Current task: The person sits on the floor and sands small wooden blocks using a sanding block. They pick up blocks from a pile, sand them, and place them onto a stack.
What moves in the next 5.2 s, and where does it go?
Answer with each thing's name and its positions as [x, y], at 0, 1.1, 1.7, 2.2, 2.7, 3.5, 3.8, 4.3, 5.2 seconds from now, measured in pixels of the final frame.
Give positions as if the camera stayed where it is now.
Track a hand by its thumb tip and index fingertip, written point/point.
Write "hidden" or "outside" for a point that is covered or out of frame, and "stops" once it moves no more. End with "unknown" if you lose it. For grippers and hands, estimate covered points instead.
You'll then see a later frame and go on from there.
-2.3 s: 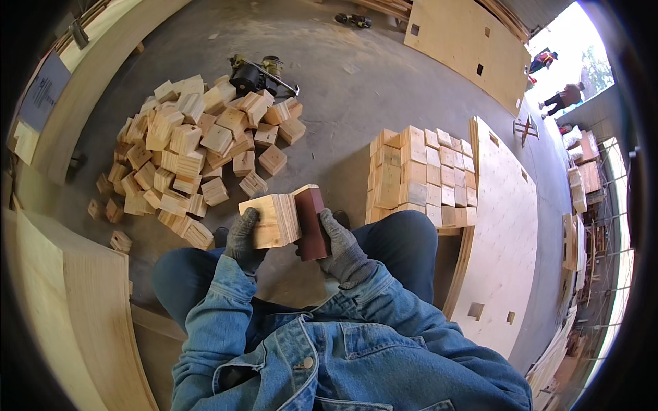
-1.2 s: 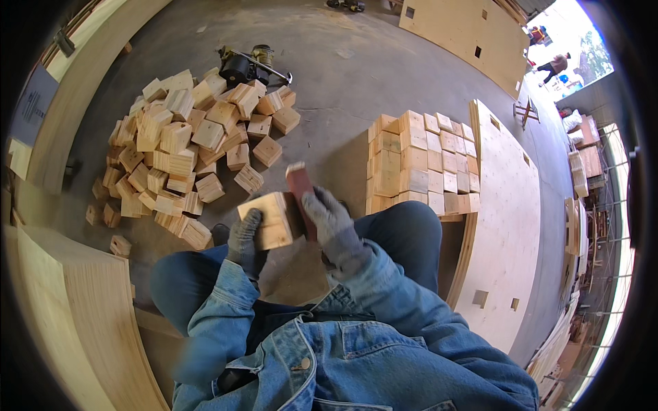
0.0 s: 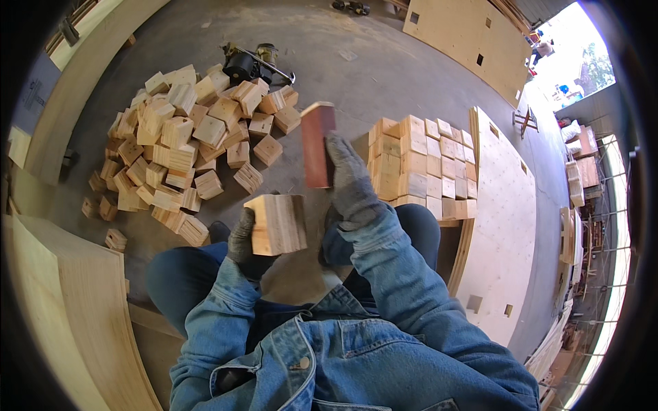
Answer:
layered wooden block: [277, 224] [264, 208] [259, 210] [252, 213] [269, 218] [267, 219] [268, 221] [266, 220] [260, 221]
dark red sanding block: [319, 146] [312, 217] [305, 217] [274, 213] [304, 161] [303, 178] [315, 195] [295, 172] [305, 202]
left hand: [241, 209]/[272, 196] [241, 222]/[249, 187] [217, 205]/[255, 187] [232, 205]/[259, 191] [238, 208]/[261, 198] [245, 212]/[260, 199] [246, 212]/[262, 201] [240, 211]/[259, 198] [243, 227]/[249, 195]
right hand: [332, 143]/[323, 138] [332, 216]/[301, 210] [312, 223]/[305, 201] [283, 248]/[292, 195] [305, 182]/[323, 149] [305, 208]/[319, 164] [320, 235]/[324, 183] [298, 205]/[314, 159] [301, 239]/[318, 192]

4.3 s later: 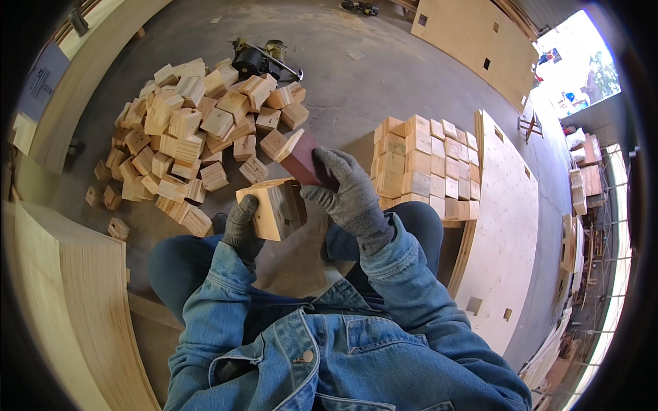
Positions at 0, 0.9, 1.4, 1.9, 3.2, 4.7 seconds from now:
layered wooden block: [272, 209] [267, 209] [254, 201] [250, 194] [252, 194] [267, 205]
dark red sanding block: [304, 161] [312, 192] [302, 186] [313, 180] [316, 178] [275, 152]
left hand: [248, 198]/[266, 188] [250, 213]/[257, 183] [240, 204]/[247, 179] [228, 196]/[236, 175] [220, 192]/[241, 178] [233, 193]/[264, 182]
right hand: [306, 194]/[323, 150] [307, 228]/[325, 182] [301, 225]/[319, 174] [310, 212]/[328, 172] [312, 197]/[328, 172] [281, 180]/[293, 143]

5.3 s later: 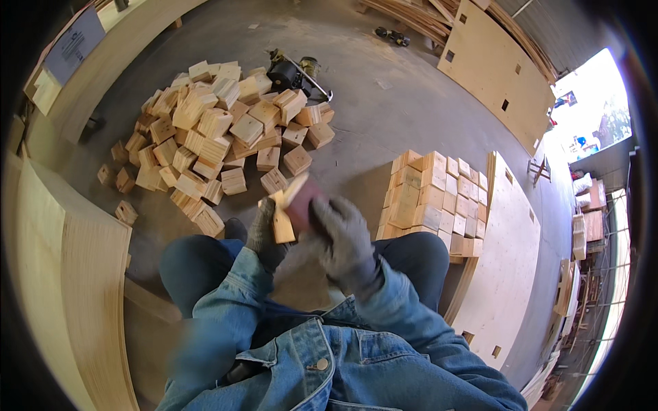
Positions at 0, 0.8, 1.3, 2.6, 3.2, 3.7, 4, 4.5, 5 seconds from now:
layered wooden block: [279, 217] [293, 216] [294, 217] [285, 211] [292, 230] [290, 235] [293, 236] [296, 231] [297, 230]
dark red sanding block: [304, 203] [310, 165] [307, 167] [311, 222] [354, 189] [335, 205] [341, 205] [334, 205] [353, 217]
left hand: [263, 201]/[290, 197] [267, 202]/[295, 199] [267, 202]/[297, 199] [263, 201]/[290, 194] [253, 205]/[299, 205] [252, 209]/[297, 209] [257, 210]/[302, 211] [281, 225]/[294, 206] [280, 223]/[294, 205]
right hand: [306, 236]/[318, 200] [312, 189]/[326, 163] [311, 194]/[325, 164] [313, 253]/[323, 218] [359, 186]/[358, 172] [345, 208]/[333, 186] [349, 208]/[339, 186] [344, 224]/[342, 190] [359, 229]/[359, 203]

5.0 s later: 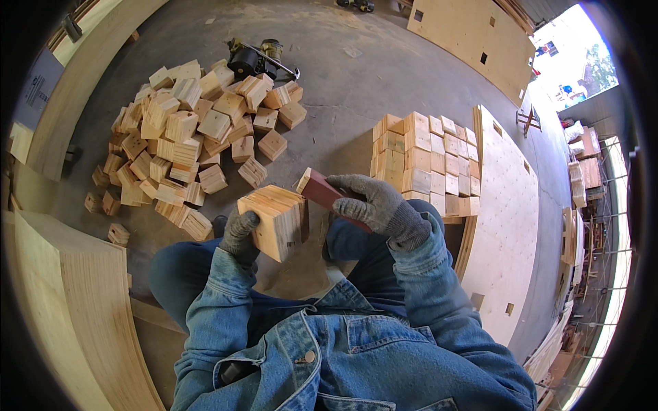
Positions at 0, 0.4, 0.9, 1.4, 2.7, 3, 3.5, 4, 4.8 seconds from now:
layered wooden block: [273, 220] [273, 218] [274, 219] [263, 214] [254, 213] [273, 224] [249, 222] [262, 227] [256, 221]
dark red sanding block: [328, 196] [326, 187] [331, 190] [332, 216] [307, 225] [312, 153] [303, 191] [293, 180] [307, 189]
left hand: [252, 216]/[268, 193] [255, 216]/[269, 191] [255, 216]/[269, 192] [225, 206]/[253, 185] [205, 202]/[252, 180] [227, 205]/[268, 193] [210, 202]/[266, 189] [216, 203]/[270, 197] [220, 198]/[274, 190]
right hand: [335, 210]/[333, 180] [337, 206]/[335, 175] [337, 209]/[338, 180] [337, 226]/[335, 202] [315, 226]/[305, 209] [334, 157]/[319, 132] [312, 196]/[305, 169] [305, 209]/[304, 169] [312, 197]/[312, 170]

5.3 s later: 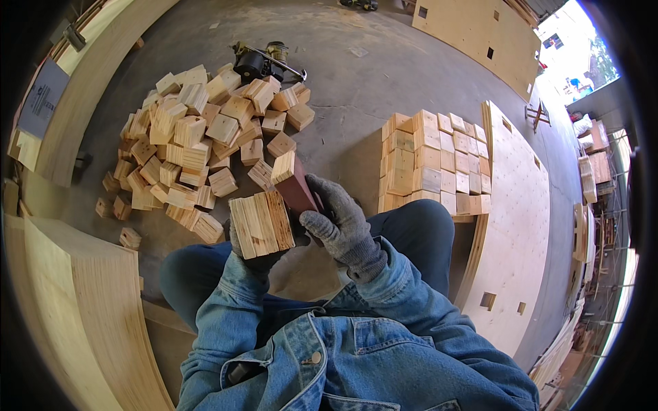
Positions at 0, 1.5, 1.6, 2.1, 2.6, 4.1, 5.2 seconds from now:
layered wooden block: [261, 224] [271, 216] [271, 216] [276, 213] [269, 218] [247, 226] [277, 223]
dark red sanding block: [296, 191] [305, 195] [308, 193] [325, 188] [318, 194] [292, 186] [313, 204]
left hand: [279, 223]/[282, 193] [223, 204]/[261, 187] [225, 205]/[261, 186] [234, 201]/[261, 190] [223, 204]/[268, 190] [278, 241]/[269, 220] [233, 203]/[277, 194]
right hand: [304, 218]/[310, 182] [306, 208]/[315, 183] [313, 206]/[319, 181] [326, 193]/[333, 172] [320, 202]/[327, 182] [298, 210]/[309, 182] [325, 198]/[317, 184]

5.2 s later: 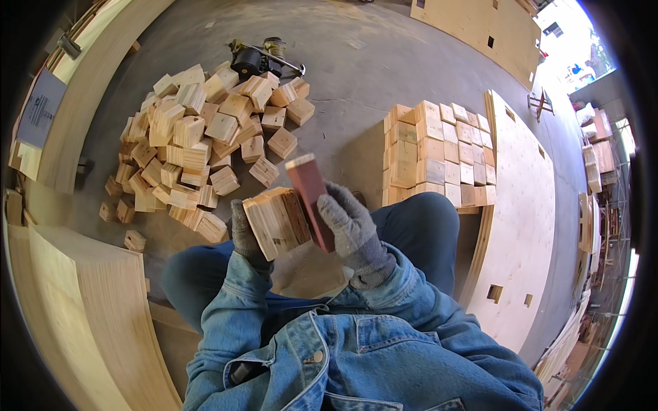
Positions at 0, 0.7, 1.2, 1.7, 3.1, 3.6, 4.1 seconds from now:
layered wooden block: [277, 222] [267, 229] [258, 228] [290, 223] [269, 206] [274, 200] [282, 214]
dark red sanding block: [311, 201] [333, 171] [311, 190] [327, 179] [292, 204] [285, 226] [333, 160]
left hand: [231, 204]/[276, 192] [241, 204]/[290, 199] [229, 205]/[282, 197] [247, 200]/[283, 195] [240, 197]/[272, 184] [240, 200]/[271, 188] [239, 200]/[275, 193]
right hand: [323, 195]/[315, 181] [349, 166]/[339, 157] [326, 186]/[314, 173] [345, 176]/[334, 164] [297, 230]/[306, 192] [295, 253]/[299, 214] [337, 180]/[348, 148]

